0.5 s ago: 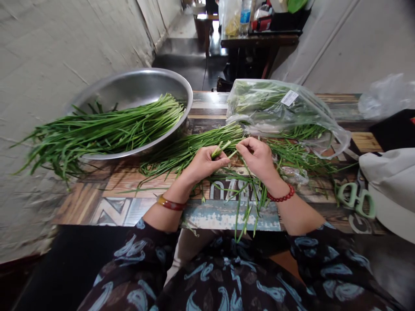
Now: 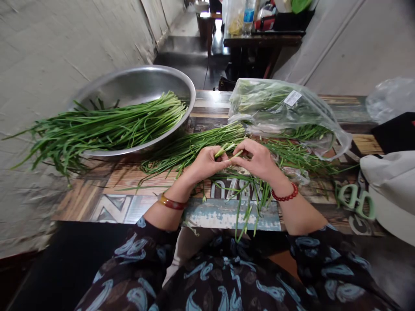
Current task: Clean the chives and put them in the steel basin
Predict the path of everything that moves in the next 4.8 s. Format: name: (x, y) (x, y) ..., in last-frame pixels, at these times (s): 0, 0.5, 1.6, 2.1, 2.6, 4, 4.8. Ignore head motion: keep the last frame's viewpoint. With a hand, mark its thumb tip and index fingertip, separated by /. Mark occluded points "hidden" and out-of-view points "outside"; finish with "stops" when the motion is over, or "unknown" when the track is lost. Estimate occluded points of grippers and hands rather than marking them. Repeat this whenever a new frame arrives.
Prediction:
small bunch of green chives: (220, 154) (221, 154) (220, 153) (217, 152) (218, 151) (214, 146) (223, 149)
left hand: (232, 161)/(225, 165) (229, 162)/(225, 165) (234, 163)/(229, 163) (232, 157)/(228, 162) (232, 157)/(229, 161) (225, 149)/(224, 154) (232, 152)/(222, 158)
right hand: (232, 158)/(234, 156) (254, 135)/(249, 144) (240, 144)/(245, 152) (234, 150)/(235, 147) (230, 157)/(233, 144) (240, 160)/(237, 161) (236, 151)/(234, 155)

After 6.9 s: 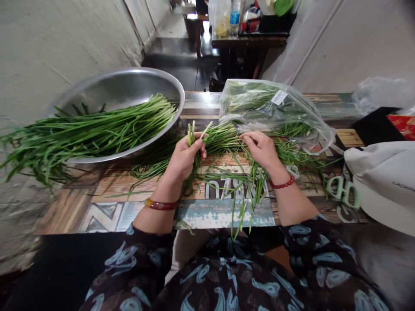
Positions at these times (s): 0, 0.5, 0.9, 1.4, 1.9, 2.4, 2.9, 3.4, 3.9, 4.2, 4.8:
small bunch of green chives: (192, 143) (195, 144) (197, 145) (207, 149) (208, 149) (210, 152) (214, 153) (189, 140) (191, 142) (203, 146) (202, 145)
left hand: (207, 141)/(207, 139) (211, 141)/(209, 146) (213, 144)/(213, 144) (221, 153)/(215, 159) (219, 154)/(213, 160) (221, 155)/(216, 161) (222, 156)/(212, 164) (200, 134)/(203, 145) (207, 139)/(204, 144) (218, 149)/(219, 146) (217, 148)/(213, 152)
right hand: (245, 137)/(239, 142) (235, 146)/(234, 146) (237, 143)/(236, 145) (230, 150)/(228, 150) (240, 136)/(239, 140) (232, 148)/(232, 149) (240, 138)/(239, 148) (239, 147)/(237, 147) (235, 147)/(234, 147) (229, 151)/(228, 153) (240, 142)/(238, 142)

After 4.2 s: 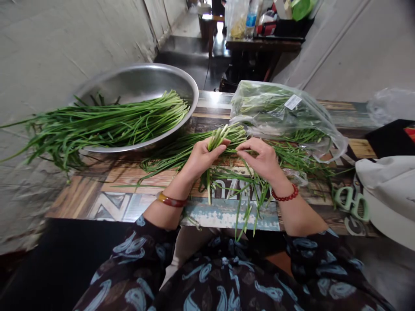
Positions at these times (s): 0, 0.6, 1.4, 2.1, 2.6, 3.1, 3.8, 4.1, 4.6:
small bunch of green chives: (214, 143) (213, 143) (222, 150) (220, 149) (219, 149) (223, 151) (225, 149) (217, 142) (223, 149)
left hand: (230, 147)/(229, 145) (228, 147)/(223, 151) (236, 155)/(232, 161) (234, 152)/(221, 161) (233, 152)/(227, 160) (232, 156)/(224, 163) (234, 154)/(224, 162) (229, 147)/(226, 153) (233, 154)/(224, 162)
right hand: (239, 151)/(237, 153) (251, 142)/(248, 143) (239, 149)/(237, 149) (255, 138)/(251, 143) (254, 140)/(252, 146) (240, 152)/(240, 153) (243, 141)/(242, 146) (261, 133)/(257, 143) (246, 141)/(246, 143)

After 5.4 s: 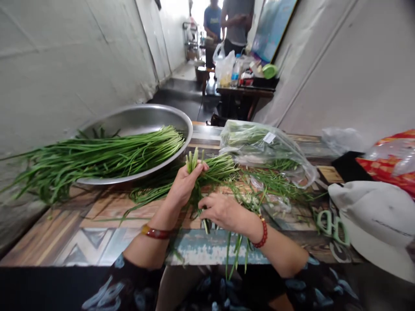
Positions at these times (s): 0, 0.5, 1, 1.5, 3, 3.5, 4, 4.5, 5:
small bunch of green chives: (193, 170) (179, 169) (179, 168) (176, 167) (210, 174) (215, 177) (211, 175) stops
left hand: (206, 165)/(207, 171) (184, 153)/(186, 159) unknown
right hand: (206, 215)/(202, 221) (246, 169)/(247, 166) (242, 169)/(242, 167) (250, 171)/(244, 168) (237, 174)/(235, 171) (229, 178)/(229, 179) (245, 167)/(239, 171) (232, 177)/(229, 181) (244, 169)/(242, 181)

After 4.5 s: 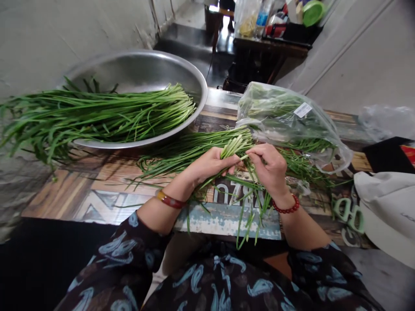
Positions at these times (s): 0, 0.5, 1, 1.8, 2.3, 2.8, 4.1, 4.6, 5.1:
small bunch of green chives: (227, 153) (226, 151) (231, 154) (203, 143) (207, 142) (230, 153) (229, 153) (232, 155) (229, 153)
left hand: (246, 160)/(237, 171) (242, 162)/(235, 163) (241, 165)/(233, 167) (221, 136)/(215, 140) (226, 138)/(224, 146) (244, 160)/(235, 172) (243, 161)/(230, 172) (242, 163)/(237, 168) (240, 163)/(233, 168)
right hand: (251, 154)/(247, 158) (267, 145)/(260, 159) (247, 154)/(246, 159) (244, 162)/(243, 166) (248, 157)/(244, 160) (241, 160)/(242, 157) (244, 158)/(242, 161) (245, 152)/(245, 156) (249, 154)/(248, 152)

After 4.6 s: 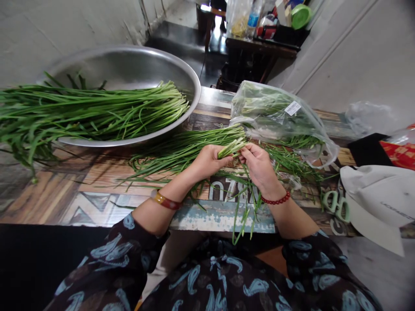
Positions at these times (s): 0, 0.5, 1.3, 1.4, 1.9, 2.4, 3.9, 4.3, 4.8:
small bunch of green chives: (226, 151) (223, 150) (224, 149) (224, 150) (223, 149) (213, 139) (223, 148) (220, 146) (222, 149)
left hand: (236, 159)/(231, 164) (234, 159)/(227, 164) (233, 158)/(227, 163) (233, 158)/(227, 164) (233, 156)/(226, 163) (227, 143)/(219, 150) (235, 156)/(228, 160) (232, 155)/(222, 161) (233, 156)/(229, 159)
right hand: (239, 148)/(238, 152) (242, 150)/(241, 148) (244, 156)/(245, 149) (242, 155)/(242, 153) (251, 151)/(253, 152) (261, 138)/(255, 143) (246, 148)/(244, 137) (263, 138)/(256, 138) (245, 149)/(243, 153)

